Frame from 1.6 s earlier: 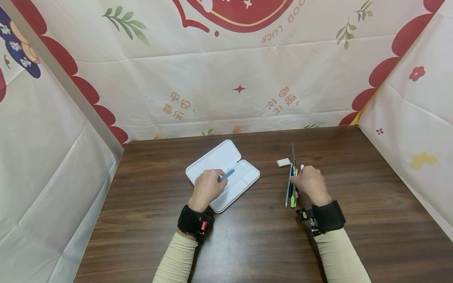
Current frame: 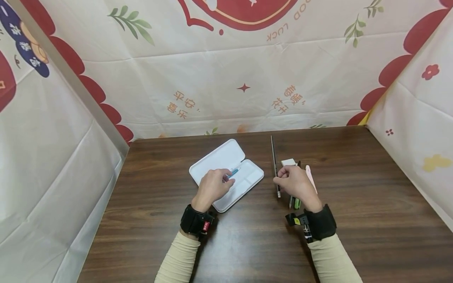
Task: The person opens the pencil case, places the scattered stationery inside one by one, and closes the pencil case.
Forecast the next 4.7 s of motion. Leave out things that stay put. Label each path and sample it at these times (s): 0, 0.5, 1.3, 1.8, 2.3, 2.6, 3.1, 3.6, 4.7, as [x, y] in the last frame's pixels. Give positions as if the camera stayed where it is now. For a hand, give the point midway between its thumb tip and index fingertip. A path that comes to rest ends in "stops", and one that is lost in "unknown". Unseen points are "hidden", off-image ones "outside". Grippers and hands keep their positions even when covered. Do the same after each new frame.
black pencil: [275, 167] [273, 167] [263, 170] [254, 173] [250, 174] [249, 174] [247, 174] [247, 175] [243, 176]
left hand: [240, 178] [245, 177] [251, 172] stops
right hand: [284, 179] [282, 180] [274, 183] [265, 187] [261, 187] [259, 188] stops

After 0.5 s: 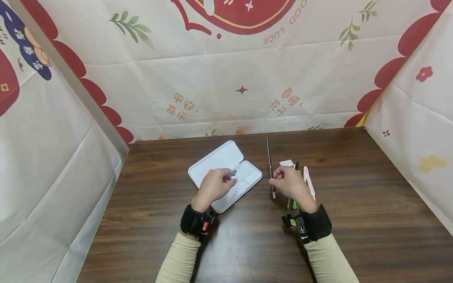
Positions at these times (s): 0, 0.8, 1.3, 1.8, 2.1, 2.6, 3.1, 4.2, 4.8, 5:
black pencil: [270, 167] [261, 171] [252, 174] [248, 175] [247, 175] [245, 175] [245, 176] [241, 176] [234, 171] [231, 170]
left hand: [243, 178] [249, 173] [253, 172] [253, 171] [253, 170] [253, 171] [254, 171] [251, 173] [244, 168] [242, 167]
right hand: [280, 180] [272, 183] [263, 187] [259, 188] [257, 188] [253, 189] [252, 190] [255, 188] stops

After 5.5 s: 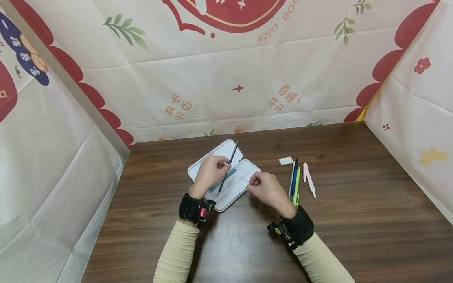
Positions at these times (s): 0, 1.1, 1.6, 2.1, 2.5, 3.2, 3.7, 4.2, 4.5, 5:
black pencil: [228, 168] [229, 172] [229, 174] [230, 175] [231, 175] [233, 181] stops
left hand: [238, 164] [239, 171] [238, 173] [240, 176] [240, 179] [240, 177] [240, 176] [236, 175] stops

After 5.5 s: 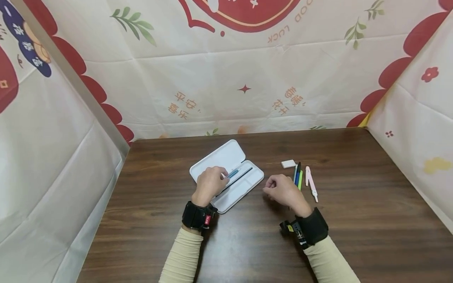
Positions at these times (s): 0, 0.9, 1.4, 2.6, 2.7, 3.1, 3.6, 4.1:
lime green pen: [300, 186] [300, 186] [300, 186] [300, 190] [300, 190] [301, 190] [298, 186] [287, 182]
right hand: [273, 190] [305, 188] [311, 192] [310, 190] [309, 190] [309, 190] [305, 187] [295, 183]

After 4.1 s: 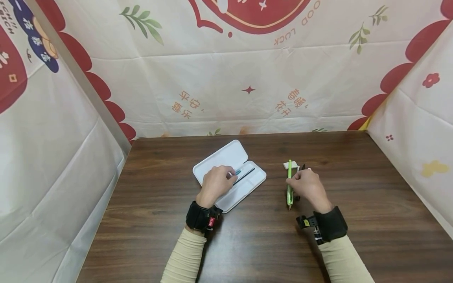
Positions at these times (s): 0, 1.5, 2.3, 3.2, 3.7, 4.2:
lime green pen: [290, 183] [272, 182] [271, 183] [261, 182] [256, 183] [252, 183]
left hand: [243, 177] [250, 181] [253, 182] [258, 184] [258, 180] [257, 177]
right hand: [297, 184] [280, 183] [278, 184] [270, 184] [264, 185] [260, 185]

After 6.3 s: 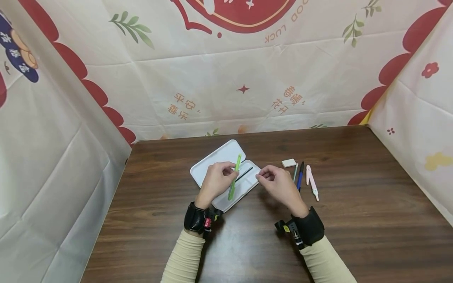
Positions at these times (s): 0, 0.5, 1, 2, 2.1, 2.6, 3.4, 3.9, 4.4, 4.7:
left hand: [245, 170] [243, 169] [243, 169] [242, 174] [243, 174] [244, 178] stops

